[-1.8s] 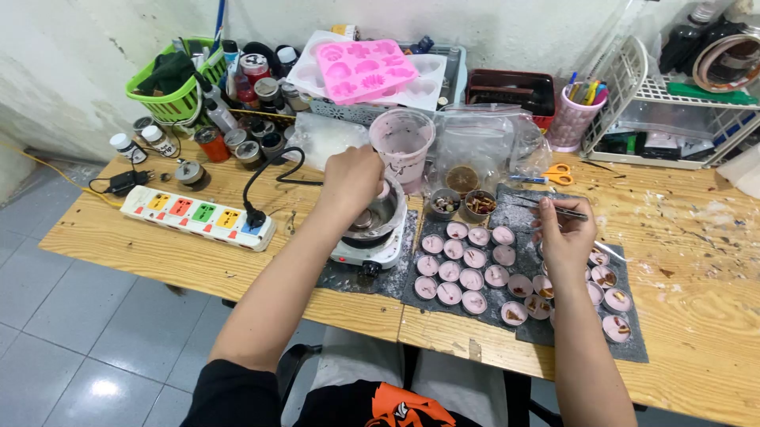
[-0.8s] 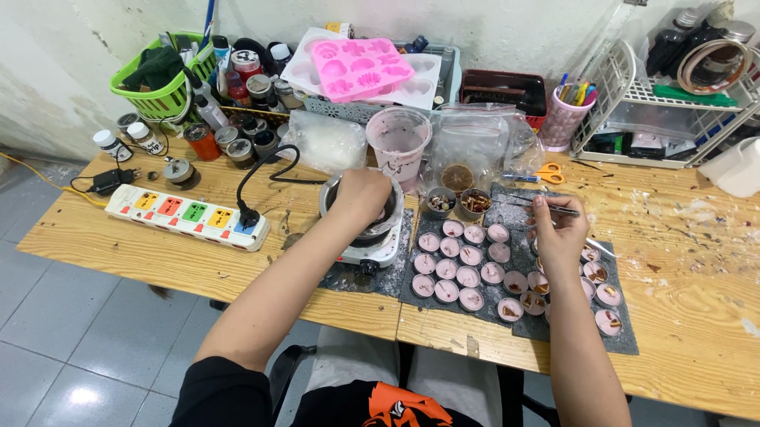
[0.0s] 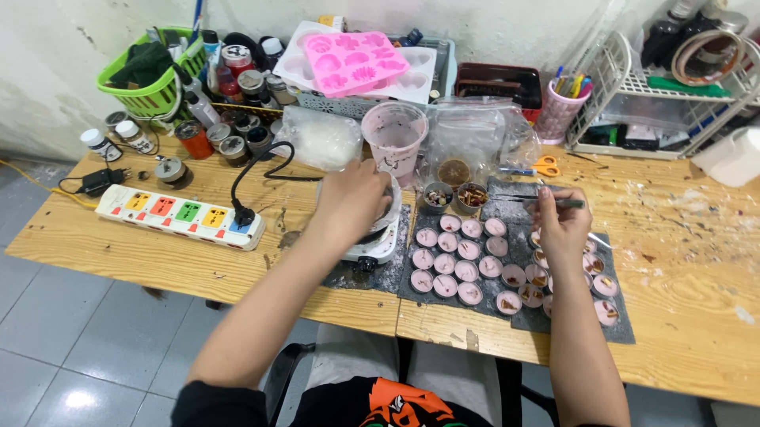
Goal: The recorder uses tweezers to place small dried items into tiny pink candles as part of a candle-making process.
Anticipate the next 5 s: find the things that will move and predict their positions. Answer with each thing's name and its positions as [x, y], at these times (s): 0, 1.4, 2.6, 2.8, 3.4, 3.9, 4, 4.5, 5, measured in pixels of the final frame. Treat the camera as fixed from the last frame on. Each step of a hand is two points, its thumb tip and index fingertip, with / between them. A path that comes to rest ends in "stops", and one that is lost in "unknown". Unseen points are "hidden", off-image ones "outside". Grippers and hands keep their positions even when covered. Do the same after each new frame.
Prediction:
metal tweezers: [544, 200] [581, 286] [591, 273] [593, 273] [550, 290] [571, 286] [579, 286] [605, 253] [608, 254]
left hand: [385, 203]/[380, 187] [515, 289]/[504, 278] [489, 202]/[486, 198] [482, 203]/[487, 189] [510, 291]/[521, 271] [513, 290]/[523, 271] [514, 287]/[526, 267] [498, 198]/[501, 197] [493, 205]/[499, 194]
right hand: [544, 191]/[548, 199] [575, 279]/[582, 285] [586, 264]/[590, 270] [590, 266]/[594, 270] [549, 290]/[558, 291] [563, 281]/[572, 288] [572, 280]/[580, 287] [602, 241]/[605, 250] [611, 244]/[613, 252]

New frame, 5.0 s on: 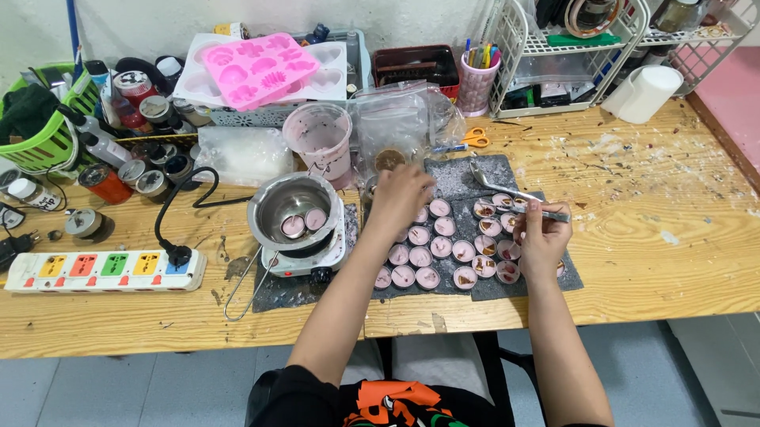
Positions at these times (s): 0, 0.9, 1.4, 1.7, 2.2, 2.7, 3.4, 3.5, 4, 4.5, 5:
pink tealight candle: [464, 276] [464, 276] [464, 276] [464, 276] [464, 276] [464, 276] [464, 276] [464, 276] [467, 258] stops
left hand: [425, 190]/[428, 177] [430, 183]/[428, 182] [429, 184]/[427, 183] [414, 167]/[412, 162] [444, 239]/[460, 218] [484, 297]/[487, 249] [478, 300]/[473, 257] [477, 305]/[470, 255] [468, 278]/[464, 254] [455, 287]/[452, 249] [462, 288]/[452, 244]

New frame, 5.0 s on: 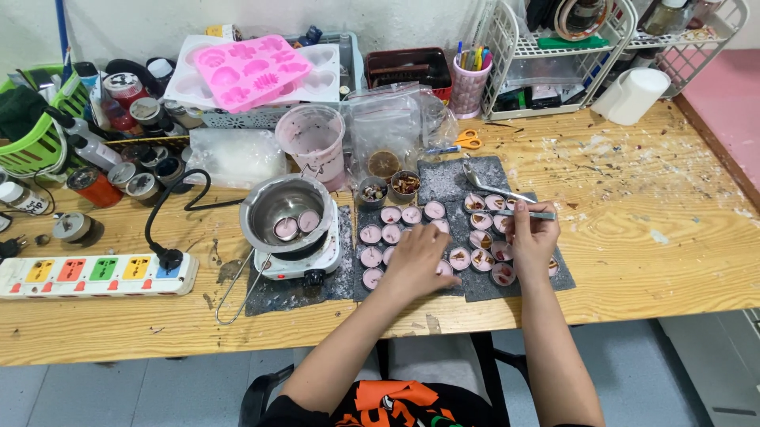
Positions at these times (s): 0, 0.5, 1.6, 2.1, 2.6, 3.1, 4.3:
metal tweezers: [524, 213] [502, 214] [529, 204] [442, 210] [441, 205] [434, 178] [500, 166]
pink tealight candle: [460, 259] [460, 259] [421, 198] [397, 188] [399, 188] [386, 188] [466, 274]
left hand: [454, 288]/[444, 245] [438, 260]/[430, 233] [428, 217]/[422, 185] [406, 201]/[393, 173] [409, 202]/[396, 176] [396, 201]/[379, 177] [463, 292]/[469, 260]
right hand: [519, 203]/[524, 211] [499, 205]/[505, 211] [515, 198]/[522, 198] [431, 213]/[433, 200] [430, 204]/[431, 198] [428, 181]/[428, 175] [490, 162]/[490, 163]

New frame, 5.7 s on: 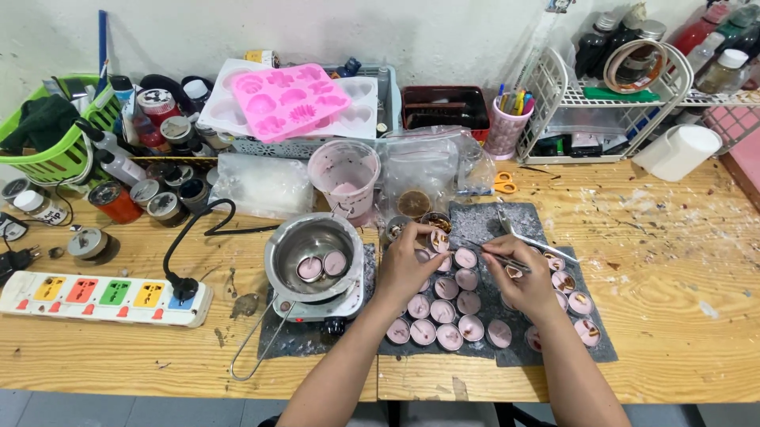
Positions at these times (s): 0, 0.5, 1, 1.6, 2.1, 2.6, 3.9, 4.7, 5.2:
metal tweezers: [496, 256] [484, 257] [486, 242] [491, 238] [482, 265] [482, 241] [548, 226] [558, 229] [507, 258]
pink tealight candle: [439, 242] [437, 242] [431, 238] [441, 237] [438, 235] [427, 232] [496, 310] stops
pink tealight candle: [517, 298] [517, 298] [517, 298] [517, 298] [517, 298] [517, 298] [517, 298] [517, 280] [439, 236]
left hand: [449, 255]/[430, 231] [450, 254]/[430, 232] [438, 251]/[423, 231] [448, 253]/[433, 227] [444, 248]/[427, 224] [439, 247]/[420, 226] [492, 351]/[491, 294] [516, 309]/[505, 282] [450, 249]/[431, 226]
right hand: [485, 258]/[488, 249] [478, 259]/[482, 254] [476, 241]/[478, 236] [483, 236]/[487, 230] [468, 262]/[475, 258] [476, 243]/[484, 240] [540, 222]/[542, 224] [552, 224]/[552, 226] [486, 252]/[489, 242]

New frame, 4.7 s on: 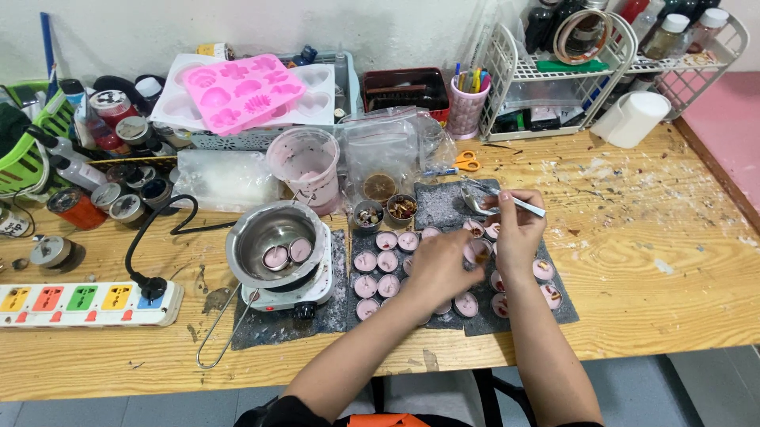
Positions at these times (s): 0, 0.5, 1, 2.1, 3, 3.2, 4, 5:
metal tweezers: [511, 198] [463, 229] [445, 233] [429, 214] [501, 188] [503, 187] [507, 188] [438, 229]
pink tealight candle: [477, 251] [399, 214] [394, 210] [385, 212] [458, 253] hidden hidden hidden
pink tealight candle: [479, 246] [479, 246] [479, 246] [479, 246] [479, 246] [479, 246] hidden [403, 222]
left hand: [478, 279]/[467, 255] [411, 226]/[391, 205] [401, 222]/[387, 196] [394, 226]/[379, 202] [461, 269]/[456, 236] [465, 264]/[462, 231] [488, 258]/[474, 230] [411, 235]/[398, 208]
right hand: [505, 193]/[505, 195] [444, 225]/[445, 215] [438, 236]/[435, 223] [424, 216]/[424, 207] [496, 188]/[498, 184] [500, 187]/[501, 183] [504, 187]/[504, 184] [434, 239]/[432, 226]

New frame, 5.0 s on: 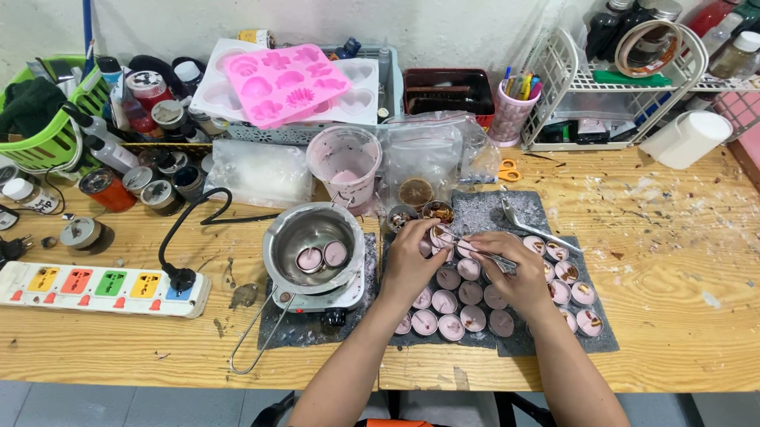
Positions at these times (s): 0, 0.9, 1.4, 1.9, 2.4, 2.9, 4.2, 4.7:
metal tweezers: [480, 248] [479, 250] [475, 225] [549, 210] [554, 210] [555, 208] [499, 233] [478, 219]
pink tealight candle: [441, 236] [436, 232] [425, 229] [457, 252] [494, 273] hidden [489, 251] hidden
pink tealight candle: [511, 245] [511, 245] [511, 245] [511, 245] [511, 245] [514, 242] [443, 221] [416, 216]
left hand: [448, 250]/[437, 220] [444, 245]/[432, 217] [433, 243]/[418, 217] [463, 264]/[456, 236] [502, 263]/[492, 232] [514, 259]/[502, 222] [448, 238]/[443, 206] [423, 228]/[409, 198]
right hand: [474, 257]/[474, 245] [469, 249]/[472, 243] [467, 227]/[466, 217] [546, 210]/[548, 203] [549, 210]/[553, 203] [554, 211]/[556, 204] [491, 235]/[491, 229] [472, 222]/[470, 213]

